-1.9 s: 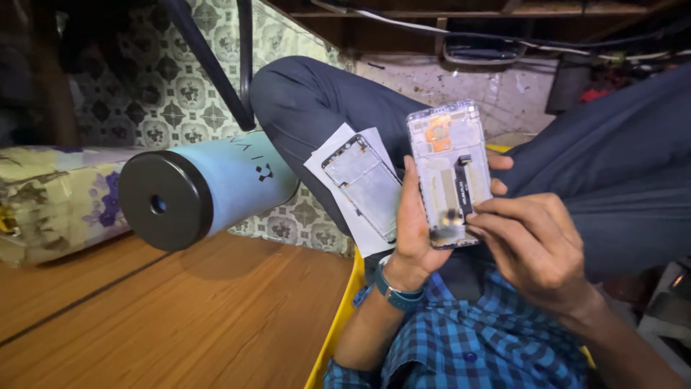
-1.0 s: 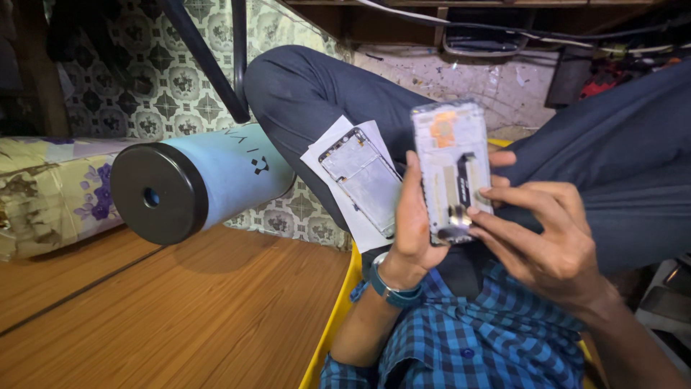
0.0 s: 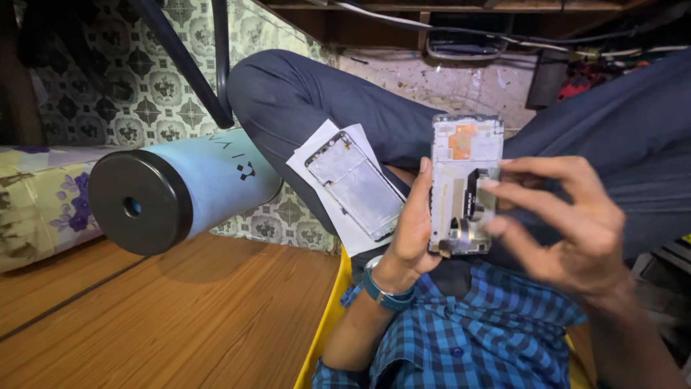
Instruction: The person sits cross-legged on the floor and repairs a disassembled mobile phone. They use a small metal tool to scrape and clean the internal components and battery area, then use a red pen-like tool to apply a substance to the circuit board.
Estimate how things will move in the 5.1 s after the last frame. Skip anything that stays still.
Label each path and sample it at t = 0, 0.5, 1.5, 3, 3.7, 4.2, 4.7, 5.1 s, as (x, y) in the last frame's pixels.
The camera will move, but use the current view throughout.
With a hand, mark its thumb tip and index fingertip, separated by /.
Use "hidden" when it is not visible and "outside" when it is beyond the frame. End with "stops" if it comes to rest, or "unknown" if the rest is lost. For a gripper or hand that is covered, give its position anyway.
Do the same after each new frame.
silver phone chassis with copper patch: (465, 185) (470, 181) (477, 179) (448, 166) (431, 115) (403, 125) (413, 131) (414, 131)
black flex cable: (472, 193) (477, 182) (486, 178) (455, 170) (429, 115) (524, 115) (479, 238) hidden
left hand: (423, 161)/(483, 163) (429, 156)/(478, 154) (434, 160)/(488, 156) (407, 148)/(462, 135) (387, 104)/(440, 85) (358, 115)/(433, 98) (367, 118)/(436, 92) (369, 119)/(433, 90)
right hand: (493, 218)/(497, 183) (491, 199)/(497, 197) (501, 189)/(507, 190) (473, 188)/(472, 169) (451, 131)/(438, 113) (525, 152)/(540, 134) (497, 259)/(493, 244) (492, 266)/(475, 250)

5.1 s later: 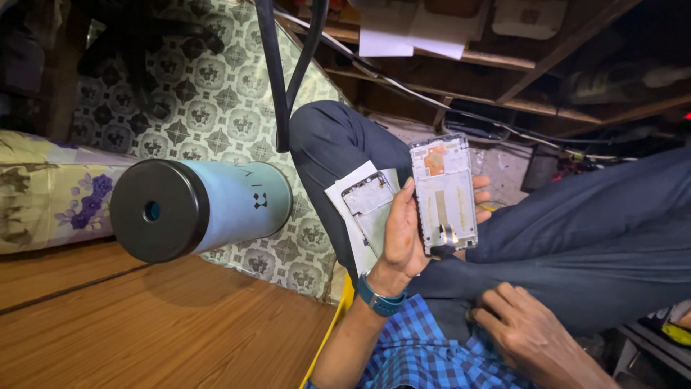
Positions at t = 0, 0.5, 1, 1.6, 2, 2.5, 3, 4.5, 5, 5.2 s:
silver phone chassis with copper patch: (445, 194) (452, 198) (456, 193) (464, 201) outside hidden hidden hidden hidden hidden
black-edged phone display frame: (370, 211) (370, 211) (370, 211) (370, 211) (370, 211) (370, 211) (370, 211) (363, 234) (374, 215) (373, 216)
white paper sheets: (358, 218) (358, 218) (358, 218) (358, 218) (358, 218) (358, 218) (358, 218) (351, 236) (362, 218) (360, 219)
left hand: (410, 177)/(465, 166) (419, 177)/(475, 168) (420, 175)/(474, 162) (440, 211)/(467, 180) (466, 226)/(496, 191) (313, 210)/(328, 182) (322, 222)/(299, 207) (345, 240)/(329, 217) (337, 208)/(328, 199) (335, 209)/(326, 200)
right hand: (491, 332)/(477, 313) (505, 339)/(471, 299) (499, 281)/(501, 249) (458, 268)/(491, 215) (666, 226)/outside (626, 201)/(657, 176) unknown

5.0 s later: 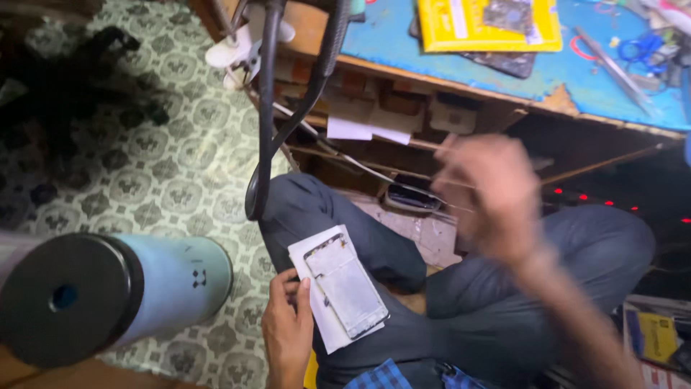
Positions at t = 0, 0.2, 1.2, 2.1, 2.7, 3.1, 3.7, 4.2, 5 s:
black-edged phone display frame: (345, 286) (343, 287) (362, 283) (362, 283) (362, 283) (362, 283) (362, 283) (352, 308) (354, 303)
white paper sheets: (335, 290) (332, 291) (350, 287) (350, 287) (350, 287) (350, 287) (350, 287) (349, 304) (349, 301)
phone circuit board: (507, 15) (507, 15) (436, 264) (439, 268) (436, 271) (435, 272) (407, 272) (348, 272) (377, 221)
left hand: (305, 281)/(295, 272) (303, 282)/(292, 274) (413, 254)/(436, 242) (422, 259)/(429, 244) (418, 257)/(427, 247) (417, 268)/(424, 251) (360, 283)/(356, 268) (361, 301)/(308, 272) (347, 296)/(319, 274)
right hand: (456, 186)/(450, 153) (527, 34)/outside (452, 282)/(466, 244) (456, 279)/(429, 273) (453, 281)/(429, 276) (449, 282)/(450, 269) (427, 285)/(424, 270) (379, 285)/(358, 273) (382, 242)/(385, 219)

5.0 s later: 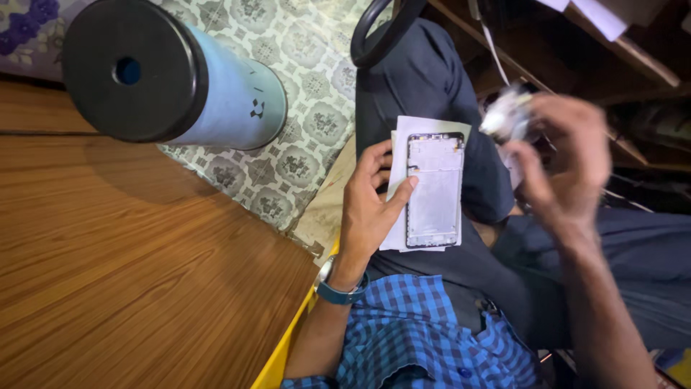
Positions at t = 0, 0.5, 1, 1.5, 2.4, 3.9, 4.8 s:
black-edged phone display frame: (434, 190) (443, 187) (442, 194) (442, 194) (440, 194) (447, 202) (447, 200)
white paper sheets: (425, 186) (428, 186) (428, 190) (432, 189) (430, 190) (439, 196) (437, 193)
phone circuit board: (505, 115) (445, 144) (440, 155) (442, 156) (439, 157) (448, 173) (450, 159)
left hand: (416, 181)/(397, 143) (416, 172)/(399, 140) (413, 178)/(404, 144) (418, 178)/(410, 143) (418, 177)/(412, 142) (432, 186)/(425, 176) (439, 189)/(414, 156)
right hand: (503, 140)/(531, 113) (464, 170)/(472, 145) (453, 182)/(452, 157) (460, 182)/(459, 159) (461, 178)/(450, 157) (459, 189)/(474, 161) (460, 179)/(485, 121)

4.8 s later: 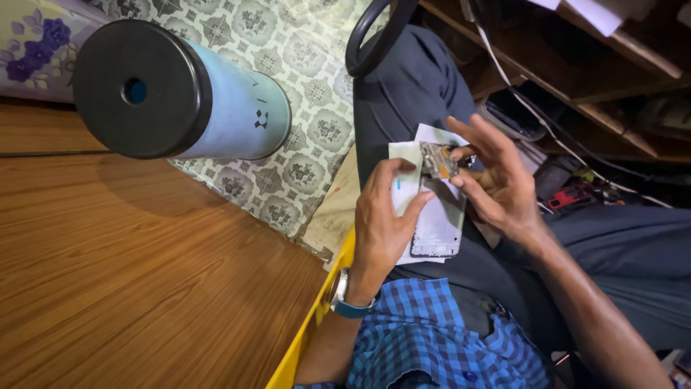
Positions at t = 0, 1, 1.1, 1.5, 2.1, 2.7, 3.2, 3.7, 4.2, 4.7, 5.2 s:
black-edged phone display frame: (439, 203) (438, 208) (438, 206) (436, 205) (436, 201) (450, 221) (441, 215) (439, 213) (440, 220) (432, 191) (432, 194)
white paper sheets: (429, 197) (430, 205) (430, 204) (428, 206) (426, 203) (441, 220) (433, 214) (430, 213) (433, 218) (423, 194) (423, 197)
phone circuit board: (441, 162) (434, 172) (431, 174) (429, 172) (429, 168) (447, 188) (440, 177) (433, 177) (438, 184) (416, 157) (421, 161)
left hand: (431, 193)/(404, 160) (411, 190)/(400, 138) (411, 188)/(402, 139) (410, 184)/(407, 148) (410, 180)/(411, 153) (438, 204)/(440, 180) (426, 178)/(427, 171) (433, 178)/(432, 170) (438, 178)/(439, 172) (405, 159)/(407, 147) (411, 160)/(404, 150)
right hand: (452, 182)/(474, 122) (461, 198)/(443, 168) (460, 198)/(443, 170) (461, 199)/(436, 171) (447, 193)/(428, 172) (469, 173)/(468, 160) (480, 174)/(463, 164) (453, 184)/(444, 180) (452, 167)/(450, 179) (453, 194)/(453, 161) (453, 191)/(459, 157)

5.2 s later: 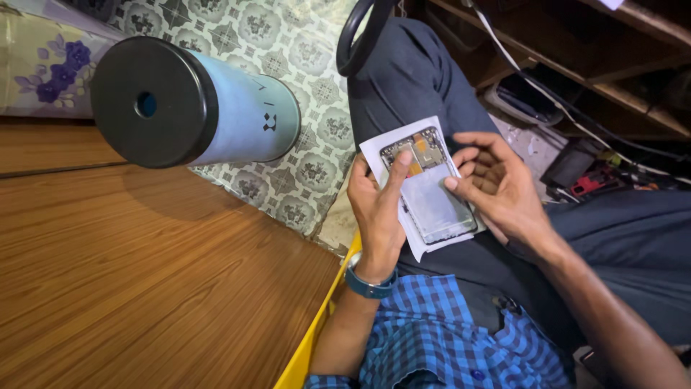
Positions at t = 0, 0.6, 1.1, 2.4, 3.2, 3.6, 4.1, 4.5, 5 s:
black-edged phone display frame: (429, 186) (445, 181) (436, 189) (416, 187) (416, 177) stops
white paper sheets: (420, 189) (434, 183) (426, 192) (407, 192) (407, 178) stops
phone circuit board: (413, 153) (434, 147) (421, 158) (404, 147) (405, 135) stops
left hand: (402, 154)/(397, 144) (411, 173)/(409, 140) (409, 176)/(407, 155) (400, 155)/(393, 141) (400, 143)/(393, 133) (398, 142)/(391, 132) (399, 142)/(391, 133) (396, 141)/(390, 131) (402, 142)/(396, 130)
right hand: (450, 180)/(454, 146) (459, 166)/(467, 129) (446, 175)/(453, 133) outside unknown

